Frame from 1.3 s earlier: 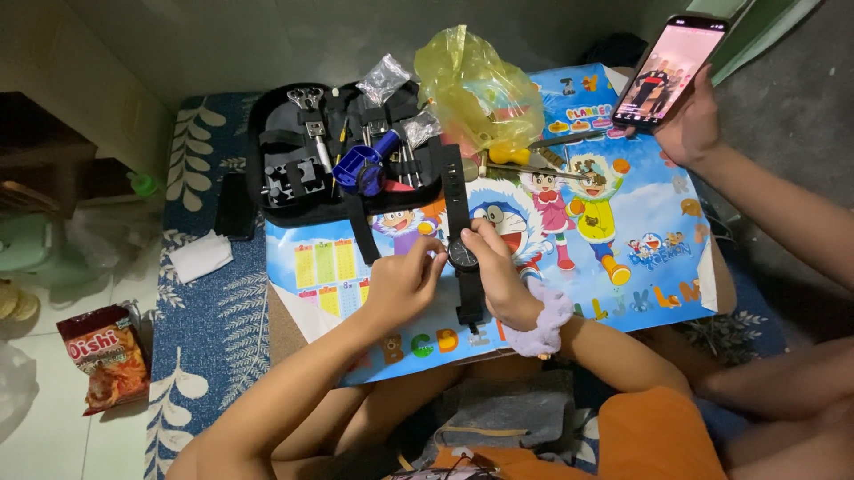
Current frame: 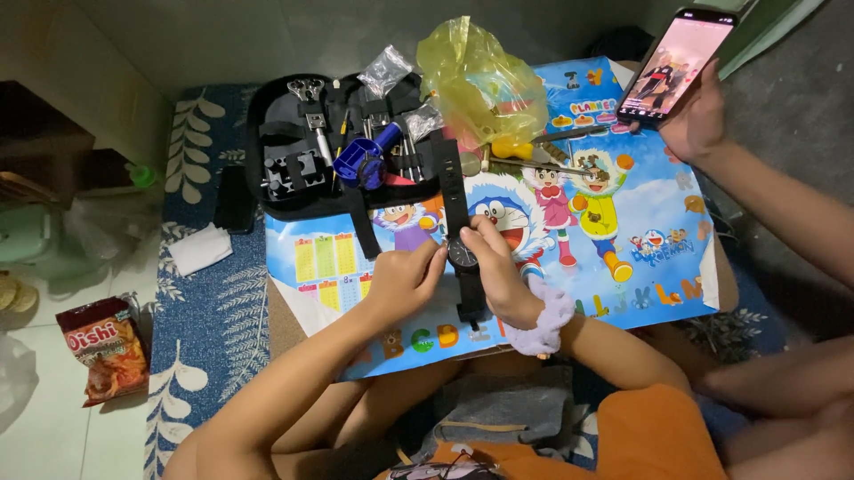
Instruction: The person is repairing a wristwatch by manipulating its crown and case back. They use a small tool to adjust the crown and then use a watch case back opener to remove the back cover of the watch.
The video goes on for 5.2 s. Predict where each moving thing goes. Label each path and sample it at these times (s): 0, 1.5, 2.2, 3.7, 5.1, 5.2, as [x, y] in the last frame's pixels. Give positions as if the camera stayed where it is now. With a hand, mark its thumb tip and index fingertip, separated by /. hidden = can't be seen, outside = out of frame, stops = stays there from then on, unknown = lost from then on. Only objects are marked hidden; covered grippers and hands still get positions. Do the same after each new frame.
black wristwatch: [463, 252] [463, 235] [428, 223] [444, 268] [447, 263] [446, 260]
left hand: [445, 253]/[436, 264] [450, 258]/[452, 242] [441, 247]/[405, 199] [426, 281]/[408, 236] [432, 278]/[410, 239] [432, 275]/[408, 238]
right hand: [468, 229]/[459, 232] [473, 222]/[469, 202] [445, 189]/[442, 204] [431, 242]/[443, 247] [447, 237]/[444, 244] [448, 231]/[443, 239]

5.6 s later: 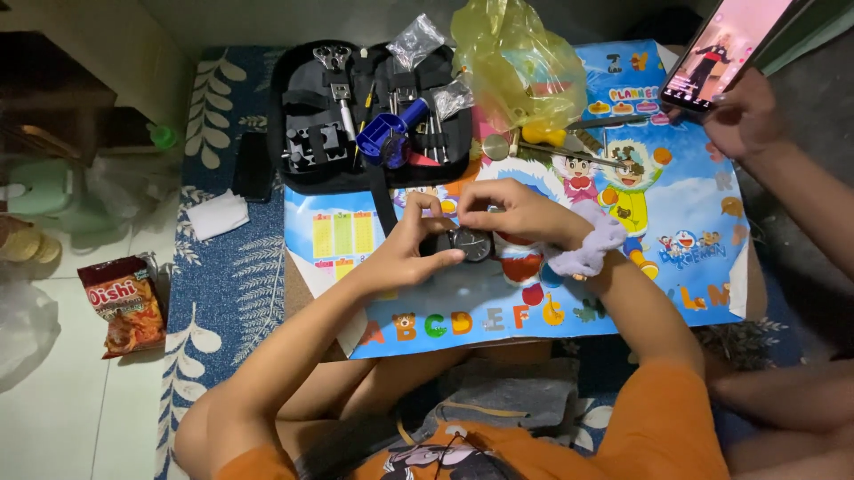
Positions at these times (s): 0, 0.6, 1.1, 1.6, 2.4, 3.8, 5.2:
black wristwatch: [471, 243] [476, 237] [477, 237] [480, 256] stops
left hand: [460, 256]/[437, 218] [470, 250]/[453, 218] [466, 257]/[459, 227] [472, 271]/[461, 254] [472, 275]/[461, 255] [475, 277]/[462, 259] [474, 281]/[460, 263]
right hand: [464, 222]/[462, 223] [468, 214]/[467, 222] [469, 215]/[468, 220] [470, 228]/[473, 237] [470, 230]/[473, 236] [483, 236]/[471, 231] [476, 246]/[490, 226]

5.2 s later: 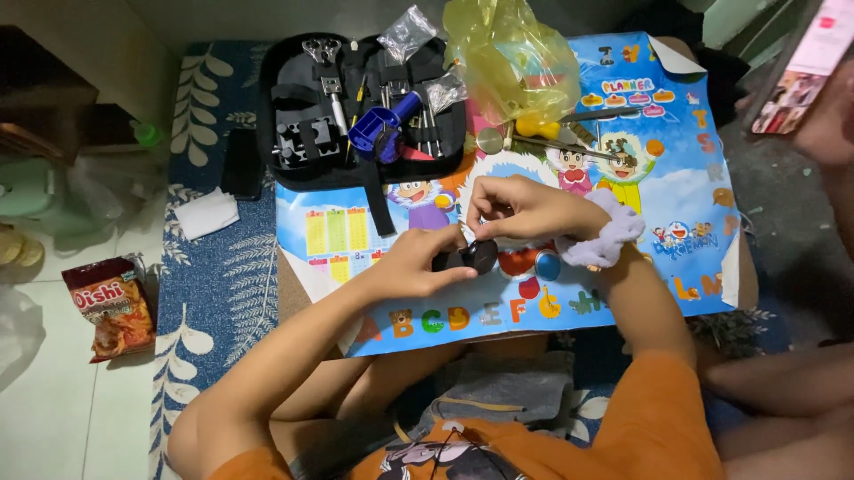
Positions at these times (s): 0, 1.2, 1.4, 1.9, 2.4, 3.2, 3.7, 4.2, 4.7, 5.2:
black wristwatch: [480, 255] [451, 309] [446, 310] [435, 309] [443, 299] [411, 185] [409, 175] [412, 176] [466, 174] [456, 203]
metal tweezers: [566, 147] [566, 147] [566, 147] [566, 147] [566, 147] [598, 152] [593, 150] [596, 153] [582, 166] hidden
left hand: [474, 273]/[459, 256] [439, 306]/[431, 294] [433, 308]/[427, 298] [422, 304]/[417, 297] [429, 292]/[421, 287] [426, 209]/[418, 173] [408, 182]/[402, 160] [379, 176]/[409, 150] [458, 228]/[461, 181] [445, 228]/[439, 201]
right hand: [475, 238]/[489, 218] [470, 287]/[473, 290] [468, 294]/[470, 296] [467, 278]/[473, 279] [461, 274]/[461, 283] [493, 149]/[505, 123] [493, 144]/[502, 128] [515, 115]/[514, 114] [495, 123]/[501, 123] [486, 129]/[494, 121]

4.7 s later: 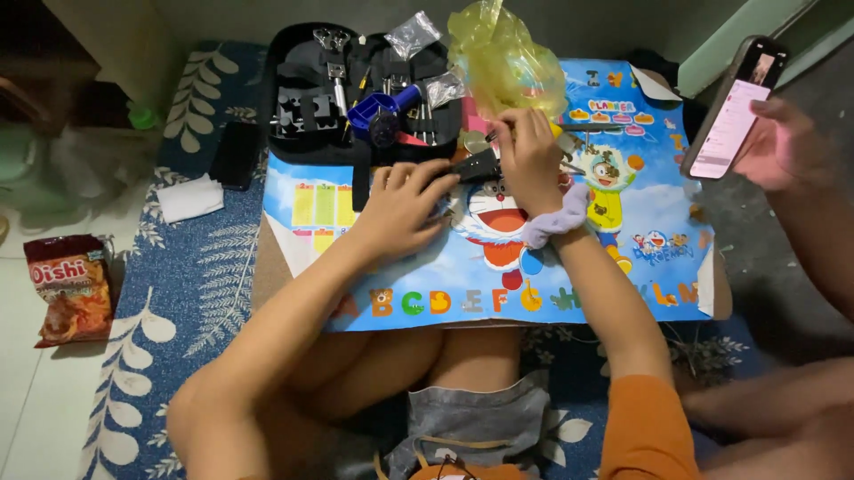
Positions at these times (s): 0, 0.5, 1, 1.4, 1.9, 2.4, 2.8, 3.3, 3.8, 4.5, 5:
black wristwatch: [460, 171] [448, 196] [446, 194] [436, 151] [349, 45] [387, 74] [422, 102] stops
metal tweezers: [566, 167] hidden hidden hidden hidden hidden hidden hidden [521, 189] [463, 183] [463, 189]
round silver watch case back: [474, 143] [474, 143] hidden hidden hidden hidden hidden hidden [442, 199] [447, 223] [447, 223]
left hand: [449, 220]/[455, 175] [437, 219]/[434, 190] [441, 207]/[426, 203] [458, 128]/[434, 134] [368, 43]/[335, 37] [454, 99]/[450, 82] [476, 155]/[478, 145] [476, 177]/[475, 174] [458, 214]/[454, 169] [441, 185]/[434, 167] [431, 187]/[429, 172]
right hand: [490, 125]/[495, 126] [481, 131]/[489, 125] [477, 141]/[484, 128] [485, 138]/[487, 113] [475, 145]/[475, 119] [483, 149]/[484, 126] [497, 137]/[502, 119] [496, 138]/[501, 122] [466, 186]/[456, 159] [448, 184]/[446, 172] [461, 196]/[459, 189]

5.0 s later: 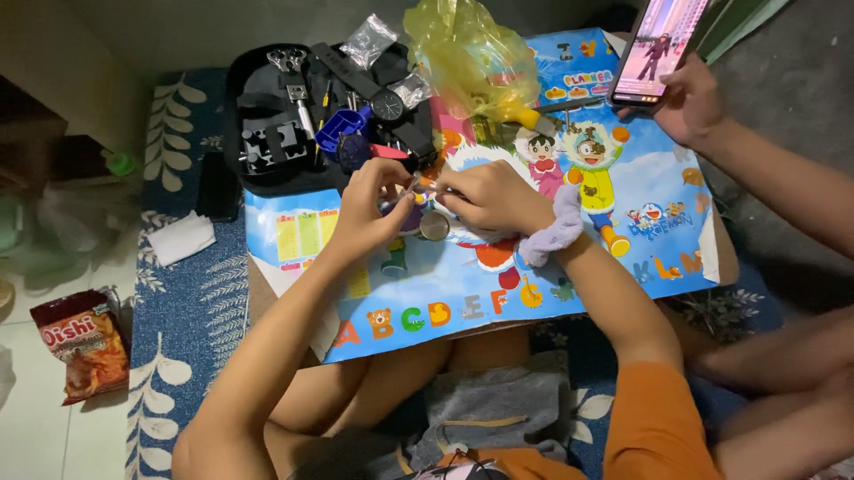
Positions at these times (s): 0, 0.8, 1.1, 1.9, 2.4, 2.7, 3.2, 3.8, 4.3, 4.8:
metal tweezers: [444, 191] [447, 187] [437, 179] [448, 185] [456, 192] [464, 224] [456, 218] [467, 216] [468, 220] [470, 226]
tiny button battery: [418, 195] [413, 176] [409, 172] [422, 190] [429, 201] [435, 237] [432, 225] [441, 223] [442, 222] [450, 234]
left hand: [412, 193]/[407, 178] [424, 188]/[416, 183] [417, 186]/[411, 174] [415, 195]/[410, 188] [437, 249]/[422, 198] [445, 235]/[437, 199] [430, 233]/[438, 190] [434, 233]/[432, 199] [438, 238]/[436, 197] [447, 253]/[427, 174]
right hand: [446, 196]/[442, 188] [464, 197]/[474, 205] [464, 181]/[480, 196] [462, 180]/[496, 194] [466, 191]/[509, 194] [469, 216]/[512, 217] [468, 208]/[509, 217] [480, 207]/[519, 220] [486, 208]/[525, 219] [488, 211]/[521, 224]

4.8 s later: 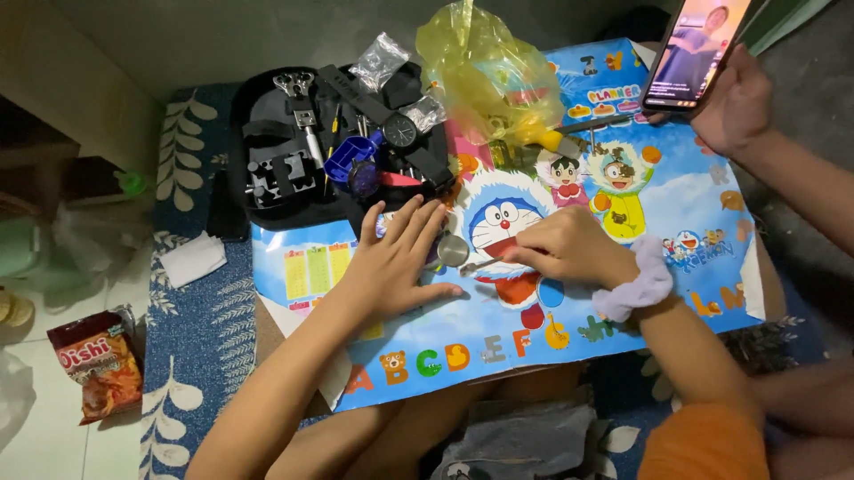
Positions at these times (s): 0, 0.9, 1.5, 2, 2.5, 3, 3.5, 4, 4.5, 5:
metal tweezers: [487, 263] [483, 259] [487, 244] [493, 240] [502, 260] [499, 262] [498, 263] [497, 263] [493, 253] [496, 242]
tiny button battery: [466, 271] [451, 267] hidden hidden hidden hidden [472, 274] [471, 275] [467, 266] [466, 253]
left hand: [463, 293]/[440, 206] [461, 287]/[440, 213] [450, 268]/[446, 221] [454, 274]/[445, 222] [460, 287]/[450, 224] [430, 282]/[439, 243] [434, 267]/[436, 251] [441, 273]/[434, 249] [465, 297]/[458, 249] [456, 280]/[447, 233]
right hand: [507, 248]/[542, 260] [499, 248]/[534, 258] [508, 241]/[518, 251] [519, 236]/[533, 238] [523, 241]/[528, 243] [519, 251]/[526, 253] [518, 252]/[524, 252] [514, 255]/[519, 257] [510, 255]/[513, 255] [514, 241]/[518, 247]

